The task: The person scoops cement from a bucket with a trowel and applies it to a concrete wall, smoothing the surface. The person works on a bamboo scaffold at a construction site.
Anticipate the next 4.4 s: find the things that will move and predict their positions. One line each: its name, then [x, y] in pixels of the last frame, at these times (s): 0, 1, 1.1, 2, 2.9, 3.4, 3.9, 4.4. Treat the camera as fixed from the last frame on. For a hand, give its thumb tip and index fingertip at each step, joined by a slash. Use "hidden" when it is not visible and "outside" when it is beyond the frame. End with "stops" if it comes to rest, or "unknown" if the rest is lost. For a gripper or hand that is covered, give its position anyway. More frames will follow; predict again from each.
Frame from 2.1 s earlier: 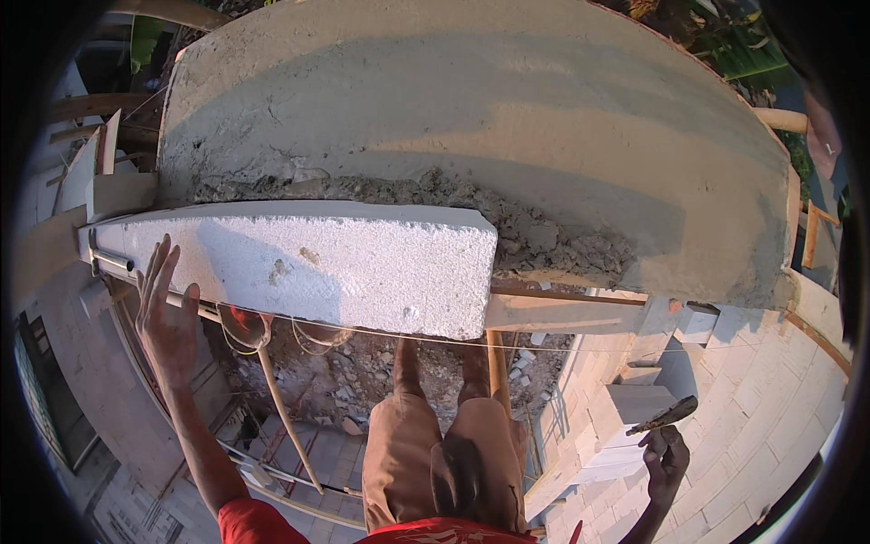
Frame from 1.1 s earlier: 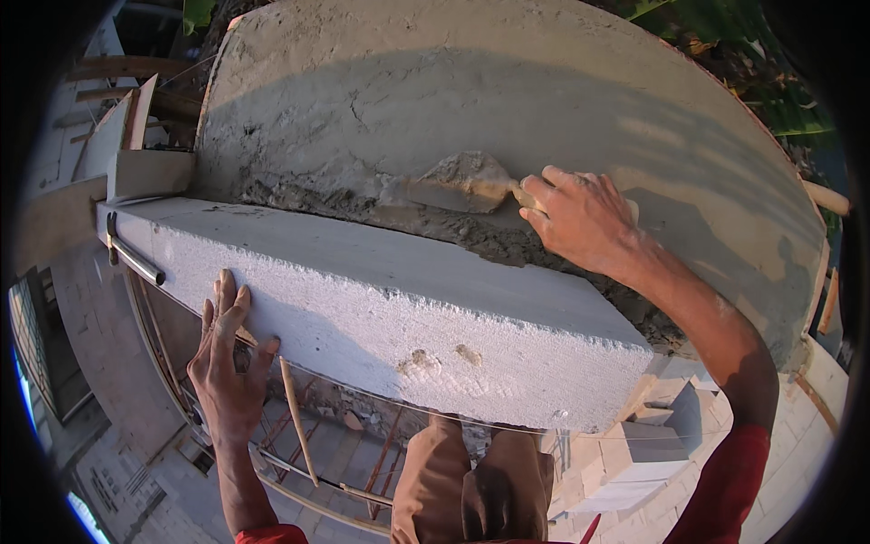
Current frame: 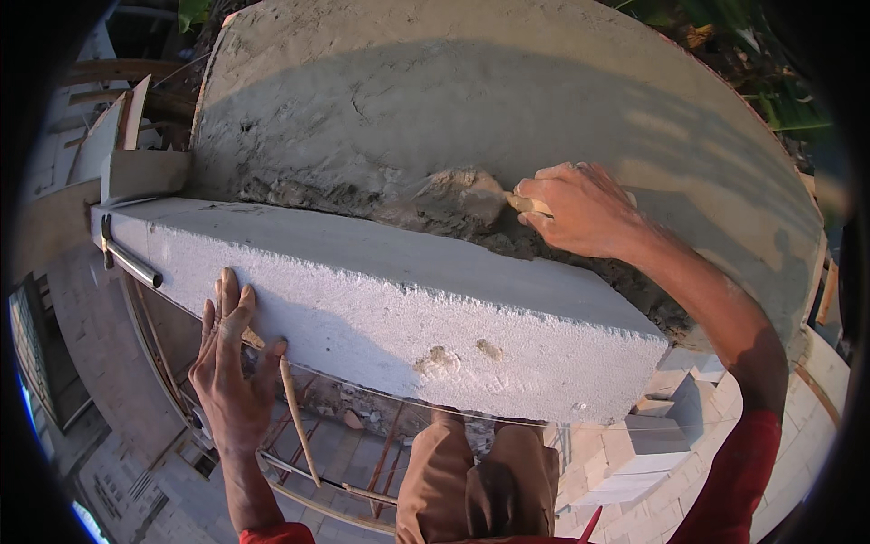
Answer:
pointed masonry trowel with wooden handle: [473, 199] [533, 203] [636, 246] [716, 363] [664, 477] [494, 161] [386, 162] [382, 179]
left hand: [283, 341]/[251, 291] [276, 340]/[246, 290] [259, 334]/[238, 287] [207, 293]/[196, 250] [248, 321]/[224, 276] [283, 341]/[248, 288] [301, 352]/[260, 298] [303, 351]/[262, 295]
right hand: [533, 215]/[530, 202] [635, 244]/[637, 206] [731, 329]/[747, 279] [714, 415]/[716, 405] [688, 497]/[694, 490] [577, 202]/[583, 169] [434, 183]/[444, 165] [433, 198]/[441, 188]

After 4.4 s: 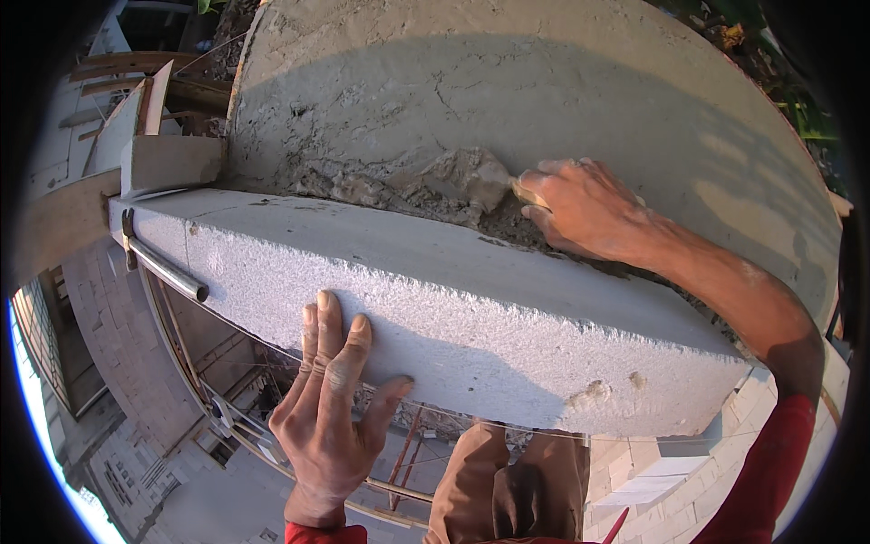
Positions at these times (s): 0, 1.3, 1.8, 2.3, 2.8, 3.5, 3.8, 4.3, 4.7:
pointed masonry trowel with wooden handle: [476, 181] [469, 183] [406, 167] [394, 173] [358, 154] [350, 167] [524, 208] [695, 486] [757, 377]
left hand: [411, 382]/[362, 320] [420, 389]/[376, 324] [425, 389]/[378, 322] [428, 396]/[375, 322] [430, 389]/[380, 321] [422, 386]/[373, 322] [409, 376]/[364, 317] [318, 339]/[304, 284] [287, 315]/[269, 265]
right hand: [534, 208]/[539, 197] [555, 201]/[554, 173] [458, 184]/[472, 177] [455, 172]/[458, 146] [399, 170]/[412, 157] [408, 171]/[426, 160] [662, 289]/[671, 231] [710, 530]/[721, 514] [747, 424]/[758, 414]

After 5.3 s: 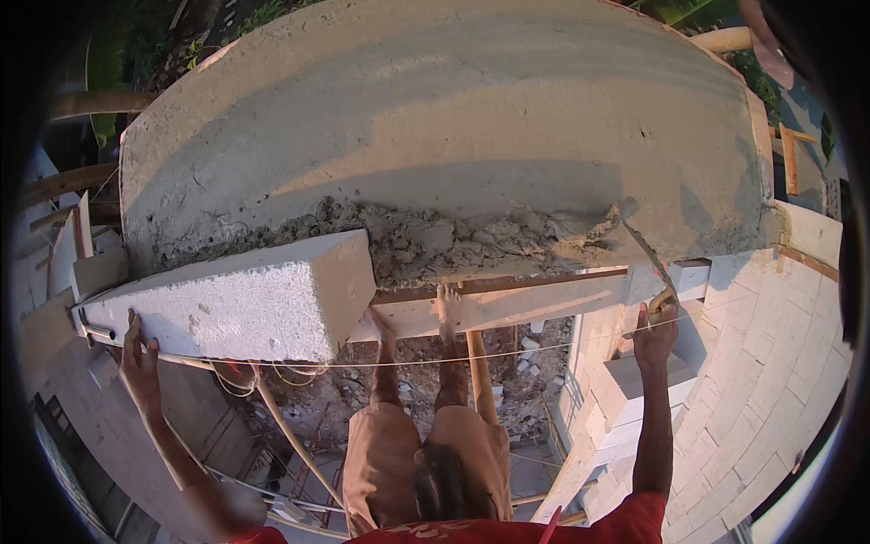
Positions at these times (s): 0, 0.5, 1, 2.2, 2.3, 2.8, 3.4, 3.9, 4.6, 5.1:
pointed masonry trowel with wooden handle: [650, 258] [612, 420] [245, 166] [153, 254] [161, 254] [241, 239] [164, 239] [273, 223] [267, 196] [271, 142]
left hand: [151, 341]/[137, 316] [170, 348]/[146, 317] [105, 334]/[94, 320] [114, 330]/[110, 304] stops
right hand: [645, 310]/[657, 304] [640, 475]/[648, 460] [282, 132]/[290, 77] [163, 223]/[167, 218] [170, 220]/[174, 215] [250, 212]/[254, 198] [168, 214]/[178, 196] [280, 196]/[287, 180] [310, 198]/[296, 170] [303, 157]/[307, 134]

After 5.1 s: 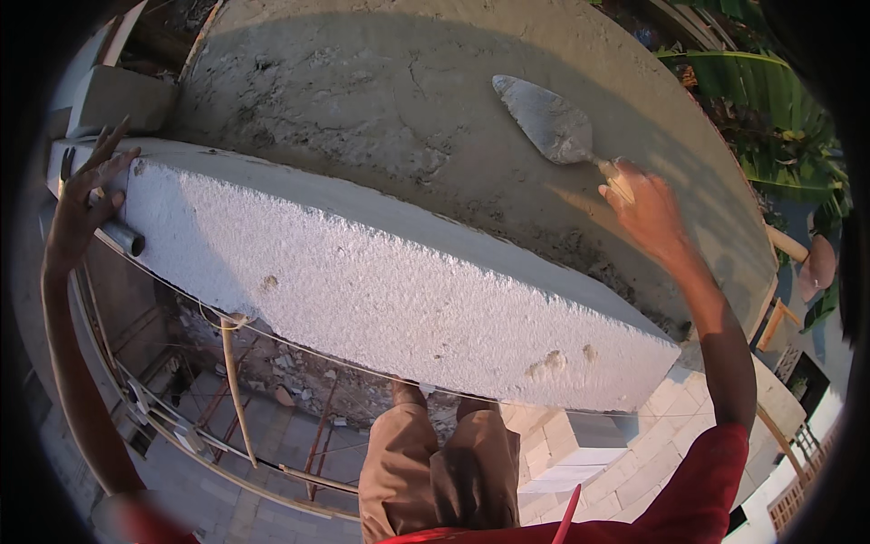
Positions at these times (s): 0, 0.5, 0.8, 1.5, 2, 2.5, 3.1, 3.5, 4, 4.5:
pointed masonry trowel with wooden handle: [557, 131] [622, 144] [612, 206] [601, 241] [604, 251] [641, 282] [683, 314] [632, 251] [614, 253] [617, 258]
left hand: [113, 199]/[127, 154] [113, 195]/[121, 153] [108, 201]/[113, 156] [101, 199]/[106, 153] [103, 195]/[109, 151] [101, 188]/[106, 151] [99, 204]/[91, 158] [335, 348]/[323, 269] [356, 358]/[335, 273] [357, 359]/[332, 274]
right hand: [601, 189]/[607, 167] [647, 202]/[657, 181] [668, 245]/[675, 223] [642, 283]/[642, 262] [647, 290]/[647, 270] [686, 328]/[694, 304] [691, 360]/[701, 347] [667, 282]/[670, 257] [647, 291]/[642, 270] [654, 293]/[649, 270]

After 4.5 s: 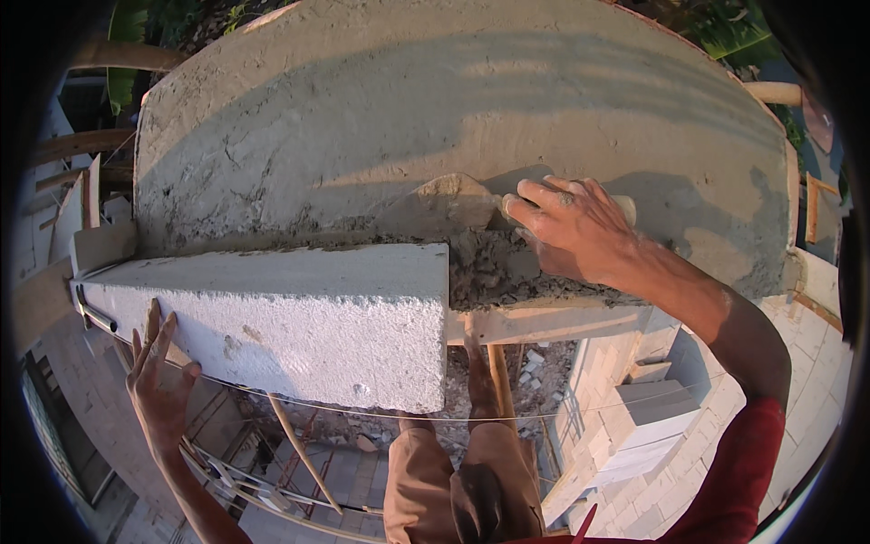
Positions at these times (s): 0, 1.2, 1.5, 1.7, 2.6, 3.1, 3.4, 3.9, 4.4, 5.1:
pointed masonry trowel with wooden handle: [459, 205] [437, 224] [483, 224] [401, 207] [518, 208] [527, 214] [542, 223] [522, 235] [542, 241] [684, 270]
right hand: [553, 224]/[520, 197] [479, 197]/[512, 206] [521, 180]/[547, 182] [441, 161]/[474, 163] [571, 173]/[583, 177] [583, 190]/[600, 191] [580, 191]/[591, 177] [572, 213]/[576, 203] [605, 231]/[601, 212] [728, 336]/[743, 312]

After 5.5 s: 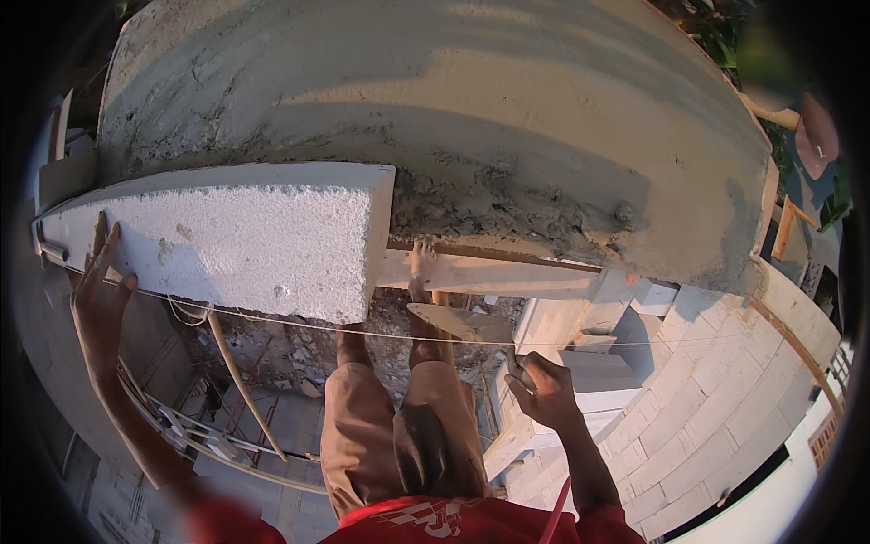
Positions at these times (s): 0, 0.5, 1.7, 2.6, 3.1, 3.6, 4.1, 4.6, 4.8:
pointed masonry trowel with wooden handle: [478, 330] [581, 274] [646, 254] [615, 246] [557, 320] [514, 320] [498, 314] [445, 322] [418, 320]
left hand: [126, 280]/[112, 223] [128, 272]/[107, 224] [123, 272]/[105, 227] [154, 270]/[135, 217] [176, 262]/[152, 201] [276, 385]/[249, 340] [258, 389]/[241, 360] [245, 346]/[249, 340] [223, 325]/[234, 320]
right hand: [510, 381]/[521, 370] [585, 306]/[596, 298] [632, 300]/[645, 298] [610, 252]/[629, 251] [548, 334]/[559, 328] [505, 314]/[521, 301] [476, 326]/[493, 312] [463, 364]/[486, 355] [430, 362]/[453, 357]

